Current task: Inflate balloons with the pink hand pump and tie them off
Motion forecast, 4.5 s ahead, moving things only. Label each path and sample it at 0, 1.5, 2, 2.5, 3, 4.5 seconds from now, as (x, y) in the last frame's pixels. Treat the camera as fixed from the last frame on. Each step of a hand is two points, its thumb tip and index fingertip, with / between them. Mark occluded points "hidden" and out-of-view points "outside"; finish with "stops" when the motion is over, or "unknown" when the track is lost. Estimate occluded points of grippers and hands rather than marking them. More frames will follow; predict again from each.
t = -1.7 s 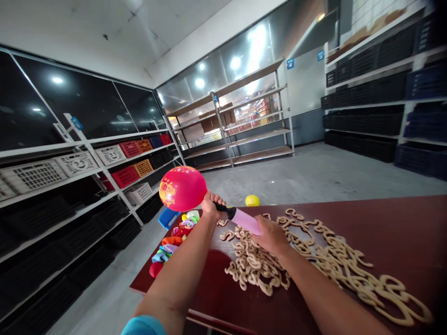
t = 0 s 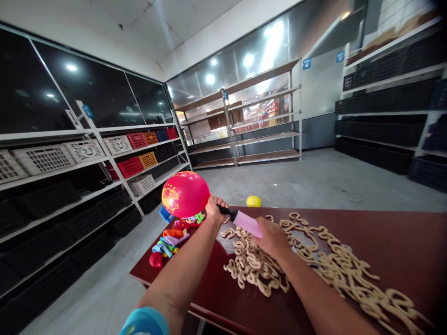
red balloon with gold print: (186, 195) (241, 206) (261, 194) (240, 189) (213, 183) (232, 199)
pink hand pump: (245, 222) (306, 249) stops
right hand: (259, 232)/(259, 225) (241, 240)/(242, 224) (246, 225)/(246, 225) (243, 232)/(243, 229) (245, 243)/(243, 243) (251, 234)/(237, 220)

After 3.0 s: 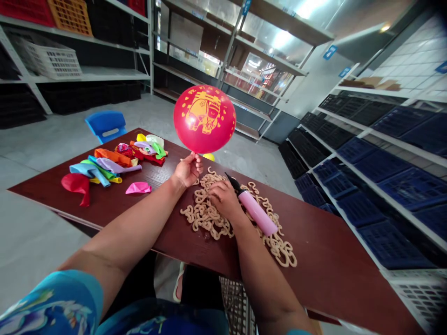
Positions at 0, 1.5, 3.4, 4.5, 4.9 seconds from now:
red balloon with gold print: (205, 119) (219, 150) (254, 161) (219, 153) (218, 153)
beige curved clip: hidden (224, 172) hidden (215, 176) (219, 176)
left hand: (196, 153)/(197, 157) (218, 169)/(217, 179) (217, 173)/(213, 174) (213, 174)/(212, 182) (216, 175)/(215, 183)
right hand: (212, 195)/(209, 195) (223, 190)/(216, 173) (219, 175)/(215, 173) (217, 177)/(217, 176) (220, 175)/(220, 178)

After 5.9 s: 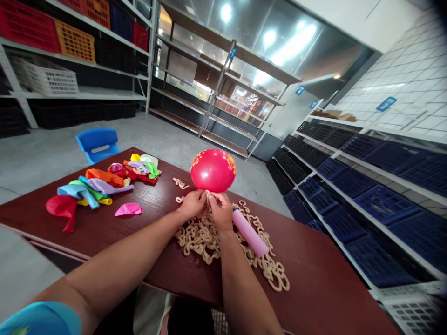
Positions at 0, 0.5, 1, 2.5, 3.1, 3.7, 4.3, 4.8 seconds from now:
red balloon with gold print: (213, 171) (214, 172) (210, 173) (205, 176) (212, 171) (230, 162) (210, 178) hidden
lavender balloon: (107, 187) (107, 187) (107, 187) (107, 187) (107, 187) (107, 187) (107, 187) (140, 193)
beige curved clip: (207, 195) (208, 200) (208, 199) (214, 204) (208, 195) (218, 179) hidden hidden
left hand: (207, 193)/(207, 200) (210, 192)/(209, 200) (209, 194)/(207, 202) (217, 207)/(212, 211) (209, 190)/(203, 198) (223, 173)/(222, 177) (175, 182)/(176, 182) (130, 186)/(130, 186)
right hand: (212, 196)/(210, 195) (215, 196)/(213, 195) (211, 195)/(210, 197) (225, 196)/(224, 196) (213, 198)/(210, 197) stops

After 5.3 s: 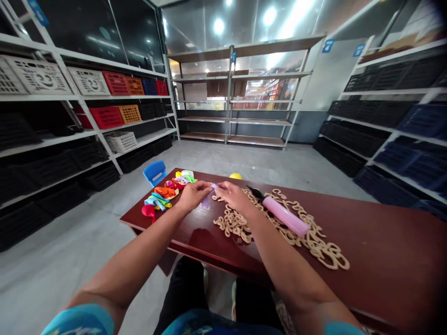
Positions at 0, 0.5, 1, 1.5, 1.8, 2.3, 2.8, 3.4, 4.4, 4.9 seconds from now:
pink hand pump: (281, 213) (281, 213) (291, 217) (272, 194) (250, 191) (249, 193) (248, 193) (242, 194) (253, 187) (256, 189)
lavender balloon: (209, 194) (222, 193) (215, 180) (209, 180) (210, 180) (205, 179) (203, 179) (209, 182) (179, 140) (207, 158)
left hand: (212, 189)/(212, 189) (216, 188)/(227, 202) (222, 179)/(222, 177) (215, 176)/(215, 171) (215, 176)/(214, 171) (211, 174)/(209, 171) (217, 174)/(208, 169) (216, 173)/(219, 180) (205, 139)/(207, 152) (231, 154)/(233, 167)
right hand: (217, 190)/(216, 188) (225, 187)/(224, 187) (250, 198)/(251, 195) (267, 200)/(273, 192) (249, 195)/(252, 182) (250, 198)/(251, 186) (248, 199)/(250, 187) (244, 202)/(245, 188) (253, 199)/(257, 191) (253, 198)/(258, 190)

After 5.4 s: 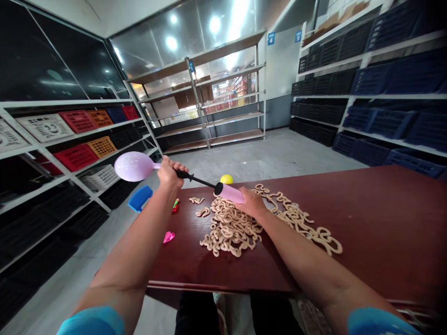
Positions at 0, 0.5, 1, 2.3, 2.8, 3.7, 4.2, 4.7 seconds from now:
lavender balloon: (134, 167) (170, 180) (127, 162) (156, 162) (128, 152) (140, 165) (142, 157) (133, 163)
left hand: (167, 155)/(172, 167) (196, 167)/(201, 179) (163, 152)/(168, 165) (193, 162)/(194, 170) (174, 151)/(174, 161) (181, 151)/(183, 162) (186, 153)/(189, 165) (176, 152)/(183, 153)

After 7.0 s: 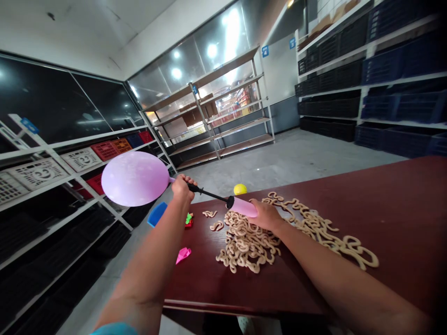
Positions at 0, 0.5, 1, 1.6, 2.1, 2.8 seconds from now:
lavender balloon: (135, 179) (167, 179) (142, 181) (144, 184) stops
left hand: (186, 175)/(183, 178) (209, 183)/(208, 186) (188, 177)/(185, 180) (194, 176)/(191, 180) unknown

